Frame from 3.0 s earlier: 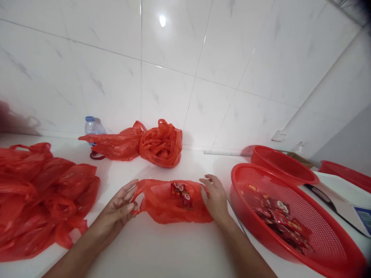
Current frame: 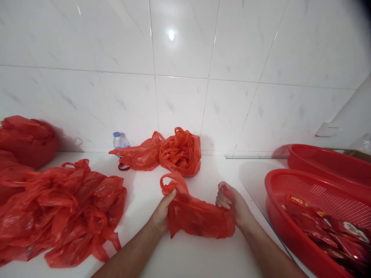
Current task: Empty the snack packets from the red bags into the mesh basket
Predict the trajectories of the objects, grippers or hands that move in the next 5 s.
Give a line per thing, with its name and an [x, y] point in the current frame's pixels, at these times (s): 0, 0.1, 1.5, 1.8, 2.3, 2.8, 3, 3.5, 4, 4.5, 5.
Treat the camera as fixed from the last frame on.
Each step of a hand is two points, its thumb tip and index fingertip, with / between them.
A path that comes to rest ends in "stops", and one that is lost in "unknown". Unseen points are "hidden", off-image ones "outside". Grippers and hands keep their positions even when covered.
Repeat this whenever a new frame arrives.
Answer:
small red plastic bag with snack packets: [199, 215] [198, 219] [199, 220] [197, 217] [196, 217] [196, 219] [197, 220] [211, 216] [211, 222] [186, 208] [130, 205]
left hand: [176, 189]/[184, 195] [180, 191]/[182, 201] [188, 194]/[190, 194] [189, 197]/[182, 178] [186, 194]/[189, 196] [191, 201]/[193, 201] [190, 201]/[192, 200] [219, 262]/[224, 273] [218, 249]/[211, 208] [177, 221]/[184, 207] [157, 218]/[167, 198]
right hand: [224, 185]/[221, 190] [214, 194]/[209, 191] [198, 197]/[194, 184] [191, 185]/[194, 190] [206, 181]/[200, 194] [201, 196]/[196, 190] [200, 198]/[193, 191] [212, 188]/[213, 181] [207, 187]/[207, 192] stops

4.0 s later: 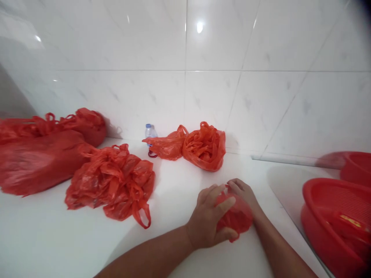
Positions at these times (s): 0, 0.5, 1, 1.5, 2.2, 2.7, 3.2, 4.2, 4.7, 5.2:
small red plastic bag with snack packets: [234, 214] [208, 198] [162, 185] [171, 181] stops
left hand: [240, 239]/[235, 201] [198, 207]/[205, 196] [182, 200]/[192, 185] [180, 200]/[181, 190] [196, 159]/[200, 155] [208, 134]/[212, 131] [214, 138]/[210, 141] [197, 136]/[200, 133] [209, 163]/[213, 149] [202, 150]/[205, 149]
right hand: [230, 182]/[229, 187] [230, 184]/[229, 187] [230, 185]/[227, 187] [230, 187]/[226, 187] [229, 188]/[225, 189] [231, 187]/[226, 187] [210, 180]/[210, 165] [209, 177]/[209, 163] [209, 176]/[210, 170] [218, 176]/[212, 160]

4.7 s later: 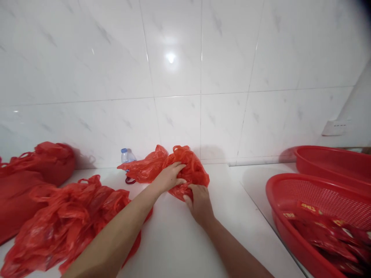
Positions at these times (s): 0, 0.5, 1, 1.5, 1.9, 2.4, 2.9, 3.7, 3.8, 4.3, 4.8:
translucent red plastic bag: hidden hidden [195, 182] [207, 177] [225, 179] [239, 185] [199, 206] [204, 208] [207, 213] [199, 230] [205, 214]
left hand: [185, 181]/[187, 166] [176, 169]/[180, 167] [184, 189]/[189, 166] [187, 187]/[187, 171] [185, 176]/[185, 169] [186, 179]/[188, 158] [190, 202]/[193, 199] [182, 218]/[195, 223] [171, 202]/[188, 219] [186, 216]/[188, 213] [186, 216]/[182, 215]
right hand: [185, 195]/[187, 188] [195, 192]/[187, 177] [194, 190]/[194, 188] [220, 182]/[221, 183] [238, 184]/[235, 183] [239, 184]/[235, 184] [222, 199]/[226, 212] [219, 210]/[217, 190] [224, 209]/[219, 198] [222, 214]/[215, 217] [215, 216]/[211, 208]

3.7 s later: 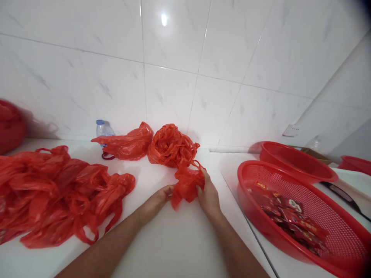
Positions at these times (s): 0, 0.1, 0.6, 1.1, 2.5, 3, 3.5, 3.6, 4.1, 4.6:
translucent red plastic bag: [188, 184] [189, 188] [182, 201] [189, 188] [180, 199] [180, 203] [181, 206] [181, 209] [184, 207] [184, 204]
left hand: [169, 190]/[179, 195] [158, 177]/[173, 192] [171, 190]/[172, 188] [171, 190]/[167, 189] unknown
right hand: [200, 186]/[201, 169] [204, 185]/[201, 176] [202, 189]/[196, 191] [198, 190]/[195, 183] [214, 192]/[207, 199] [229, 182]/[224, 181] [193, 198]/[190, 199] [197, 203]/[197, 198] [202, 194]/[199, 202] [201, 195]/[196, 188]

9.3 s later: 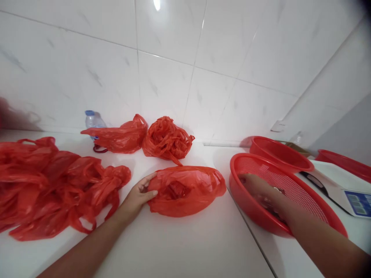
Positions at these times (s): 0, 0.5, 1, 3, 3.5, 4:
red snack packet: hidden [217, 170] [191, 194] stops

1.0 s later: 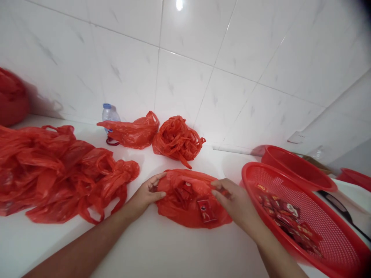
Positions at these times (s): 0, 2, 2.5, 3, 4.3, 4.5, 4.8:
translucent red plastic bag: [191, 199] [191, 197] [193, 198] [193, 198] [196, 200] [197, 191] [190, 192]
left hand: [167, 192]/[168, 174] [170, 192]/[168, 173] [167, 194]/[168, 175] [167, 194]/[168, 175] [164, 195]/[164, 179] [156, 164]/[159, 158] [146, 147]/[145, 143]

